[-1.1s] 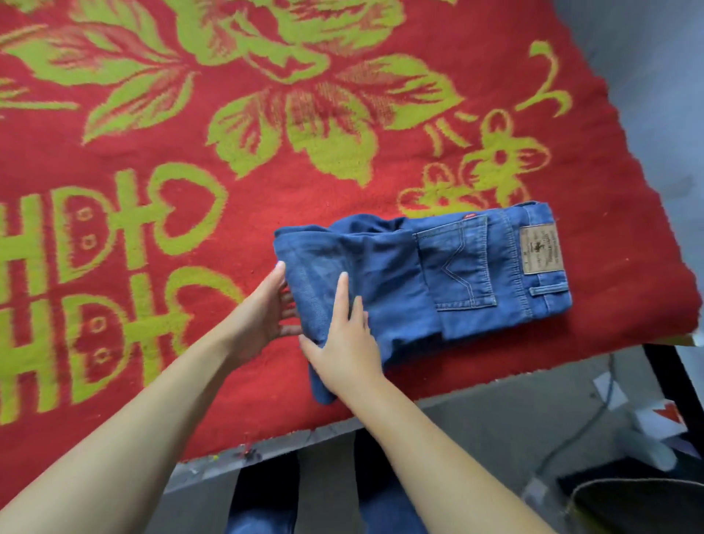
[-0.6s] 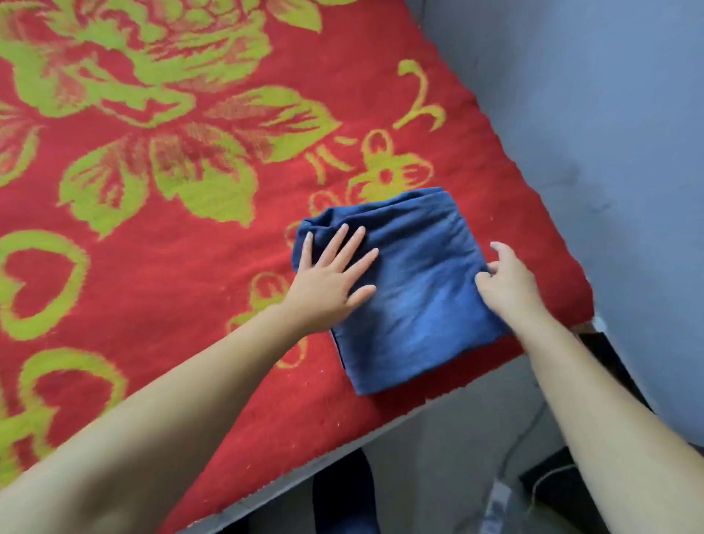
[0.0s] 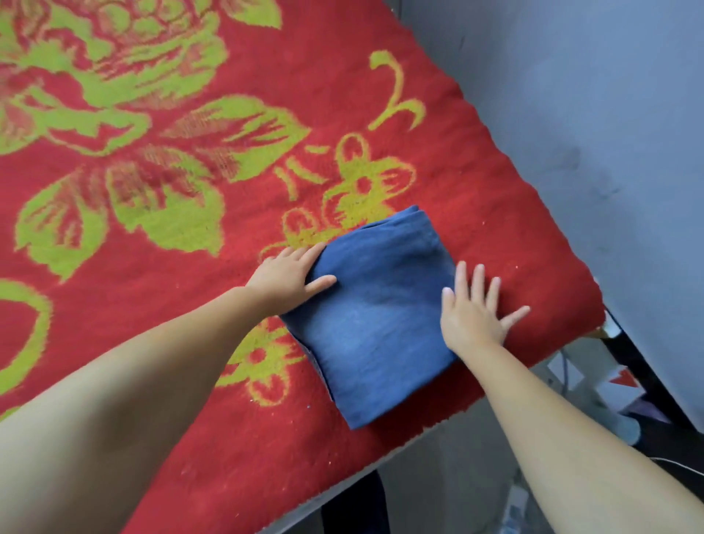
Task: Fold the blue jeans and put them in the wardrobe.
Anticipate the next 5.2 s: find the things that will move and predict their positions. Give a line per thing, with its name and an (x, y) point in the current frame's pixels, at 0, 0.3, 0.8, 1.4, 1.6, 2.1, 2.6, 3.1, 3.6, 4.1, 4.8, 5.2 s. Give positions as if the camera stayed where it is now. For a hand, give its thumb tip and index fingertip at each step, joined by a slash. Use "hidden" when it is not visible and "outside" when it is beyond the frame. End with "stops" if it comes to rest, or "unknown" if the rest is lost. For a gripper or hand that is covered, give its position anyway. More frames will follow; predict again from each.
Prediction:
blue jeans: (374, 314) (365, 333) (357, 335) (356, 331) (353, 331) (135, 243) hidden hidden hidden hidden outside outside
left hand: (335, 278)/(322, 245) (303, 349)/(271, 353) (350, 334)/(338, 290) (296, 407)/(327, 368) (303, 385)/(339, 345) (49, 319)/(72, 188) unknown
right hand: (448, 289)/(462, 263) (393, 339)/(406, 295) (381, 359)/(392, 322) (367, 406)/(353, 354) (374, 392)/(355, 343) (212, 290)/(115, 182) unknown

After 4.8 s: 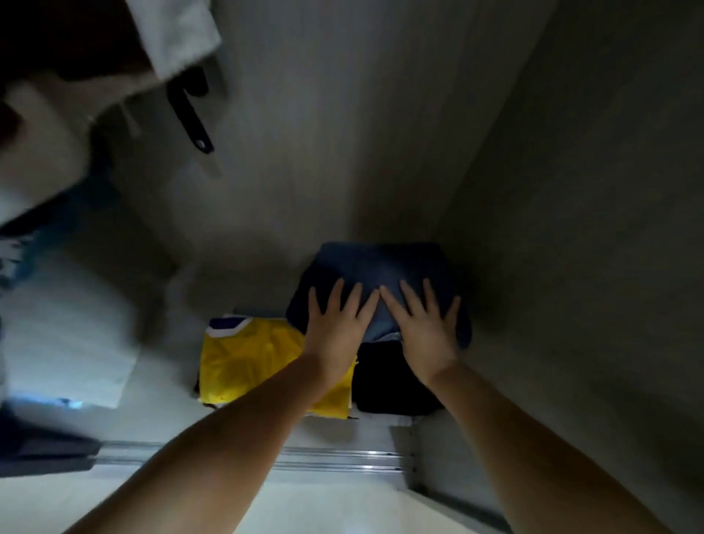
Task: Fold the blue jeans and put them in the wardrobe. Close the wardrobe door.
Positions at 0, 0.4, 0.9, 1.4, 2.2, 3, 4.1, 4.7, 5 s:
blue jeans: (380, 292) (369, 356) (355, 360) (355, 360) (355, 360) (355, 360) (355, 360) hidden hidden
left hand: (352, 339)/(366, 298) (342, 435)/(356, 390) (344, 347)/(346, 350) (182, 199)/(215, 242) unknown
right hand: (400, 327)/(383, 284) (384, 420)/(372, 388) (380, 352)/(381, 365) (382, 167)/(417, 256) unknown

